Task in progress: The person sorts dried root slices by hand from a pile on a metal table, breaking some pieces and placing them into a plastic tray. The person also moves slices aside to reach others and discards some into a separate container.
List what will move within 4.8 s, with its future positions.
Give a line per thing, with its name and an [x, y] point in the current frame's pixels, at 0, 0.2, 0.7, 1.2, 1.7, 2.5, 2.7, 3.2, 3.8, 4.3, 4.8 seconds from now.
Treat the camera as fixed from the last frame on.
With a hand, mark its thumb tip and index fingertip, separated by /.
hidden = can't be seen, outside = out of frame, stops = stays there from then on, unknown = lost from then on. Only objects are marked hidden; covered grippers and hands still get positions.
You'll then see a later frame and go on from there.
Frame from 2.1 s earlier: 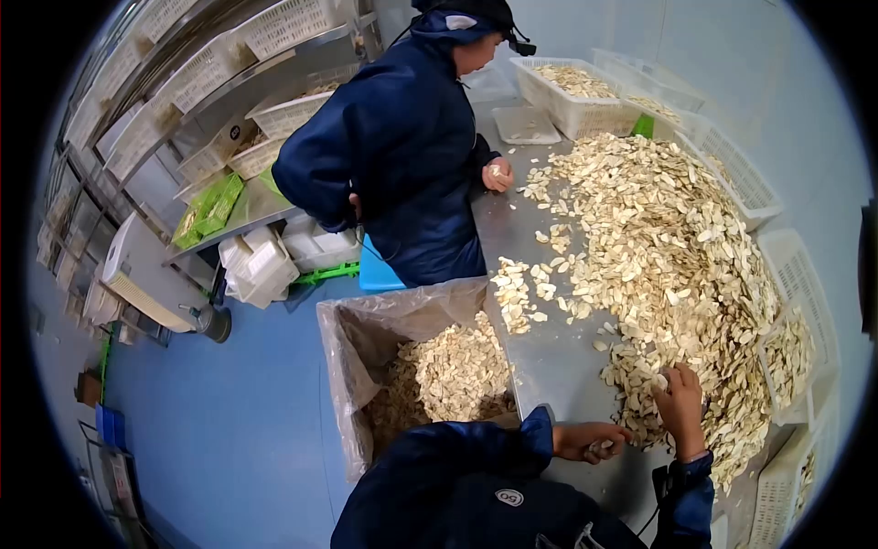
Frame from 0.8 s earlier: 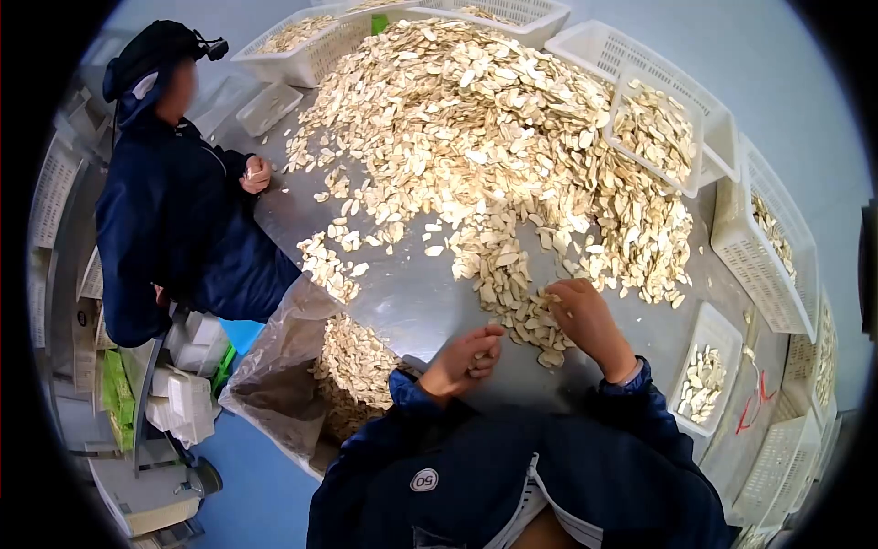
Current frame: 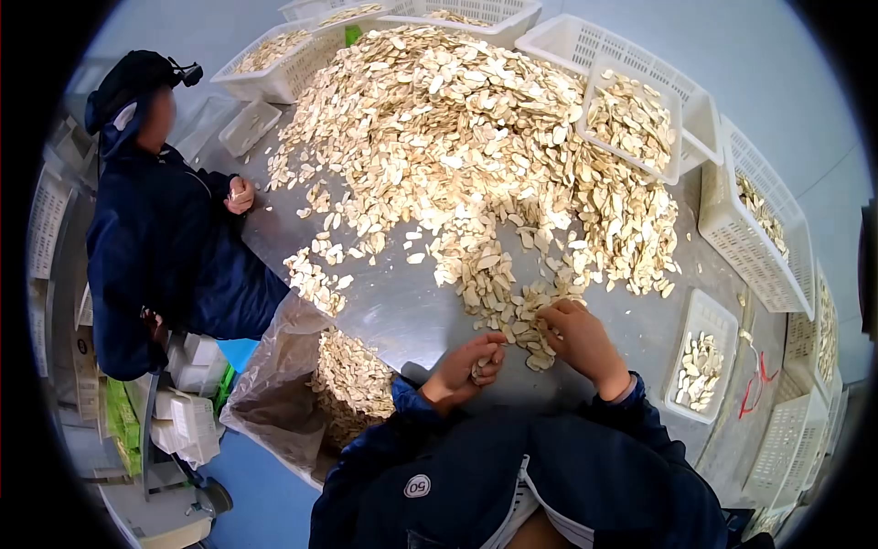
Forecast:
handful of dried root slices: [480, 368] [481, 369] [489, 365] [497, 360] [505, 356] [474, 359] [472, 364] [470, 368] [461, 357] stops
oval dried root slice: hidden hidden [537, 332] [515, 345] [510, 354] hidden hidden hidden hidden hidden hidden
left hand: [492, 346]/[504, 340] [494, 347]/[506, 341] [508, 347]/[516, 338] [510, 346]/[516, 351] [504, 349]/[512, 346] [473, 329]/[489, 331] [475, 337]/[489, 338] [482, 347]/[492, 339] [463, 330]/[479, 330] [457, 333]/[470, 337] [459, 336]/[472, 337]
right hand: [548, 329]/[544, 318] [545, 330]/[541, 318] [543, 333]/[529, 326] [524, 352]/[521, 342] [535, 323]/[537, 310] [493, 290]/[491, 285] [489, 261]/[490, 255] [487, 259]/[482, 253] [486, 295]/[488, 294] [474, 268]/[474, 266] [483, 228]/[490, 228]

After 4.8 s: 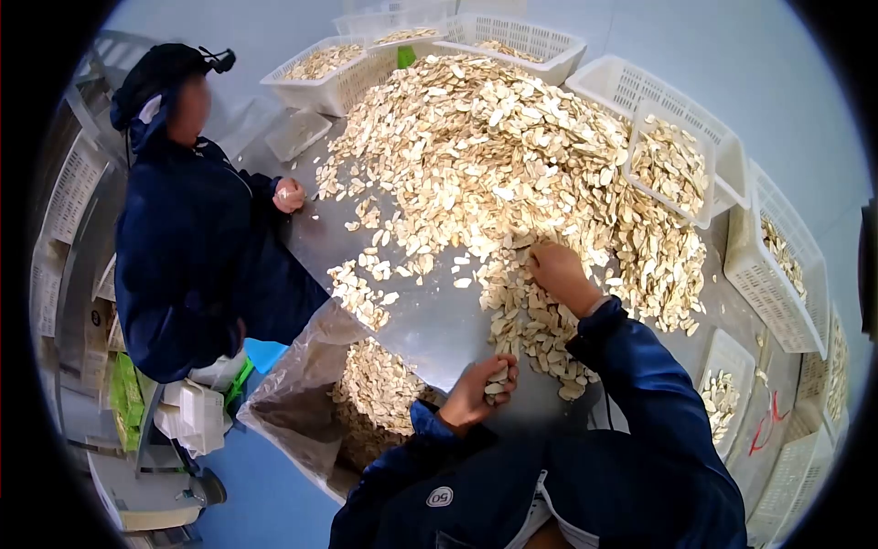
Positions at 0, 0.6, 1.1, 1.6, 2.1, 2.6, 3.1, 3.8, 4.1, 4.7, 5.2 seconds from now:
handful of dried root slices: [497, 384] [489, 382] [488, 382] [489, 380] [485, 376] [482, 376] [482, 368] [481, 373] [479, 375] [473, 374] [472, 373]
left hand: [502, 359]/[513, 362] [492, 356]/[503, 358] [491, 358]/[500, 360] [493, 357]/[502, 359] [486, 354]/[497, 352] [484, 353]/[495, 354] [474, 345]/[488, 346] [482, 351]/[493, 350] [482, 352]/[493, 350] [471, 350]/[483, 353] [468, 348]/[486, 350]
right hand: [530, 260]/[536, 260] [498, 275]/[501, 271] [504, 253]/[503, 247] [500, 261]/[503, 259] [499, 264]/[493, 263] [481, 282]/[482, 270] [478, 319]/[474, 320] [493, 273]/[493, 267] [497, 286]/[495, 280] [482, 295]/[482, 292] [481, 286]/[476, 282]

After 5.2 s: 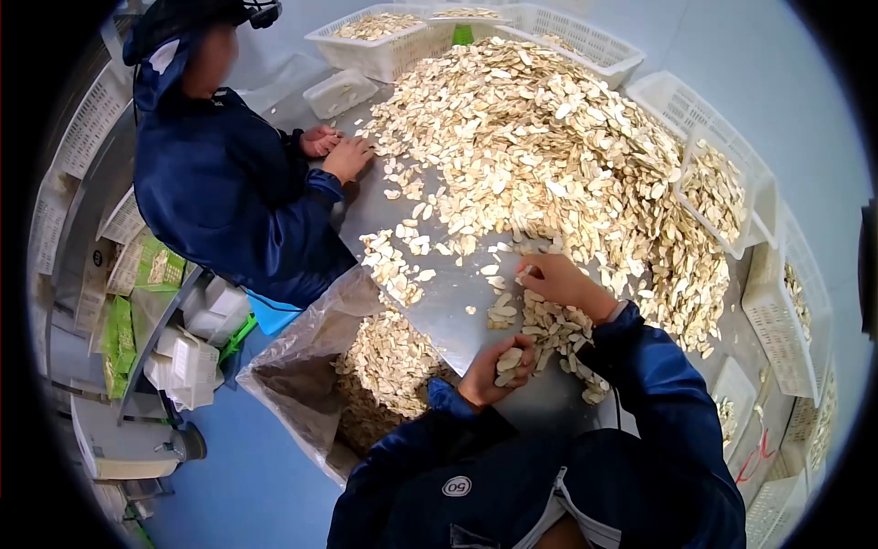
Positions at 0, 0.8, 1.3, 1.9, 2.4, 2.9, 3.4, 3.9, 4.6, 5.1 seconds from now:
handful of dried root slices: [508, 365] [511, 366] [512, 365] [512, 365] [511, 366] [516, 376] [517, 379] [517, 380] [518, 387] [516, 375]
left hand: [507, 339]/[526, 344] [517, 344]/[531, 352] [518, 343]/[532, 353] [519, 344]/[532, 353] [518, 344]/[531, 353] [531, 360]/[533, 378] [534, 361]/[533, 382] [533, 359]/[534, 383] [537, 368]/[535, 390] [526, 347]/[539, 368]
right hand: [527, 277]/[521, 273] [528, 304]/[530, 302] [556, 297]/[559, 292] [676, 215]/[665, 207] [543, 301]/[548, 298] [553, 297]/[554, 292] [537, 324]/[542, 322] [541, 318]/[541, 311] [537, 327]/[533, 322] [545, 341]/[548, 337]

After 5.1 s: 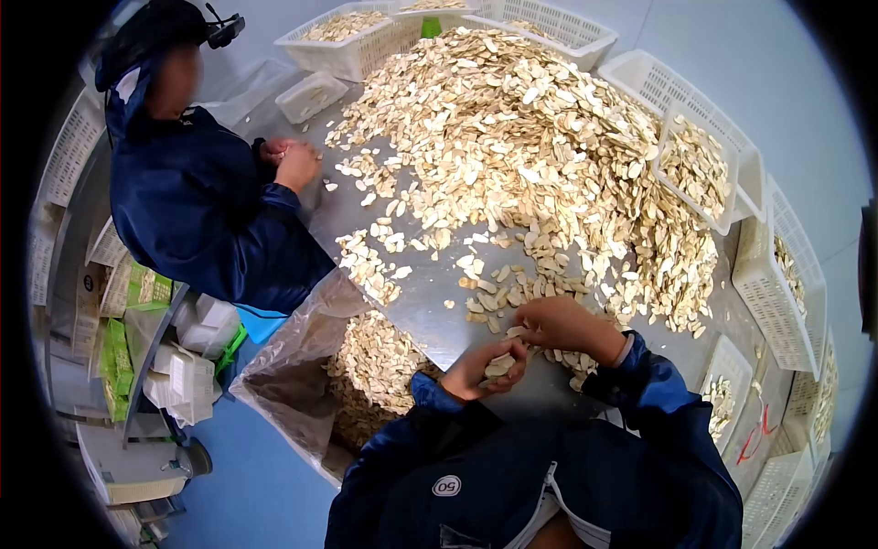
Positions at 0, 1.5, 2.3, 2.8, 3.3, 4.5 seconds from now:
handful of dried root slices: [499, 366] [501, 394] [617, 351] [734, 425] hidden hidden
left hand: [506, 339]/[521, 359] [521, 381]/[519, 401] [631, 324]/[646, 333] [735, 366]/[728, 368] [520, 327]/[523, 320] [526, 353]/[525, 345]
right hand: [525, 331]/[528, 327] [513, 343]/[515, 338] [634, 394]/[630, 387] [648, 408]/[642, 400] [619, 388]/[611, 382] [625, 372]/[618, 365]

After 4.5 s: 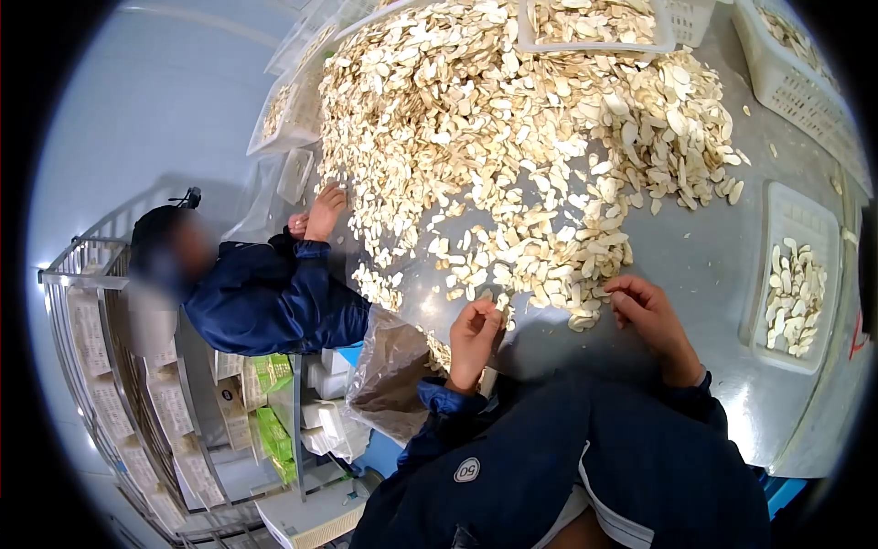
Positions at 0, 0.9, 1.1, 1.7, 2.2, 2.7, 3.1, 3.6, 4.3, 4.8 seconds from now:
long dried root slice: hidden hidden hidden hidden hidden [589, 285] [606, 289] [621, 290] [642, 291] [642, 298]
left hand: [498, 313]/[496, 305] [591, 309]/[596, 303] [598, 306]/[608, 300] [602, 319]/[614, 309] [599, 311]/[610, 300] [568, 285]/[567, 273] [583, 291]/[583, 280] [583, 291]/[585, 278] [598, 295]/[598, 293] [582, 301]/[588, 294]
right hand: [614, 299]/[604, 293] [612, 305]/[605, 304] [616, 304]/[609, 301] [623, 300]/[615, 289] [631, 289]/[626, 282] [624, 291]/[618, 283] [632, 292]/[615, 278] [649, 281]/[633, 262] [654, 275]/[631, 266] [644, 278]/[623, 276]

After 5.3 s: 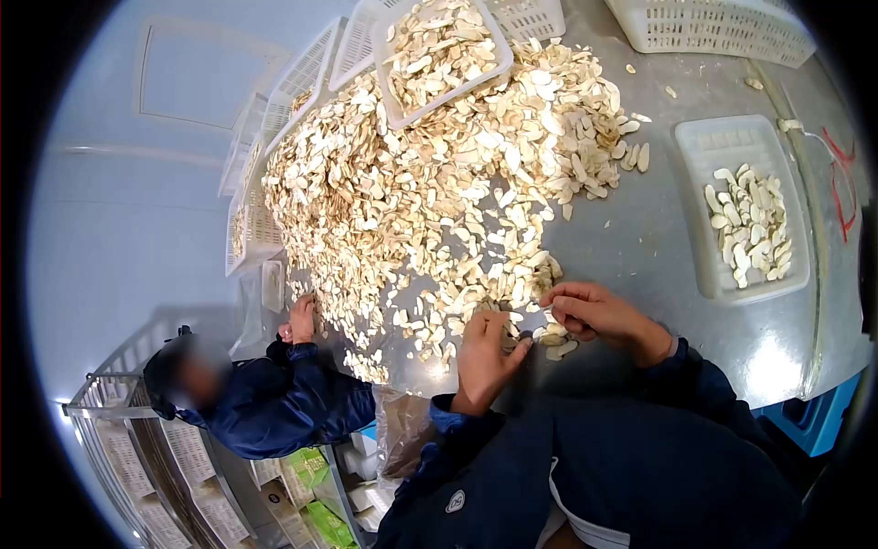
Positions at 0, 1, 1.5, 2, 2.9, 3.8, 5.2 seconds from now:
pale dried root slice: hidden hidden hidden hidden hidden [497, 305] [538, 310]
left hand: [520, 340]/[508, 318] [484, 339]/[483, 329] [512, 339]/[510, 325] [463, 322]/[454, 305] [463, 310]/[455, 300] [494, 315]/[496, 303] [531, 313]/[529, 299]
right hand: [557, 302]/[544, 306] [559, 296]/[547, 299] [558, 296]/[545, 299] [548, 325]/[538, 333] [549, 318]/[540, 322] [549, 318]/[540, 322] [557, 311]/[547, 307]

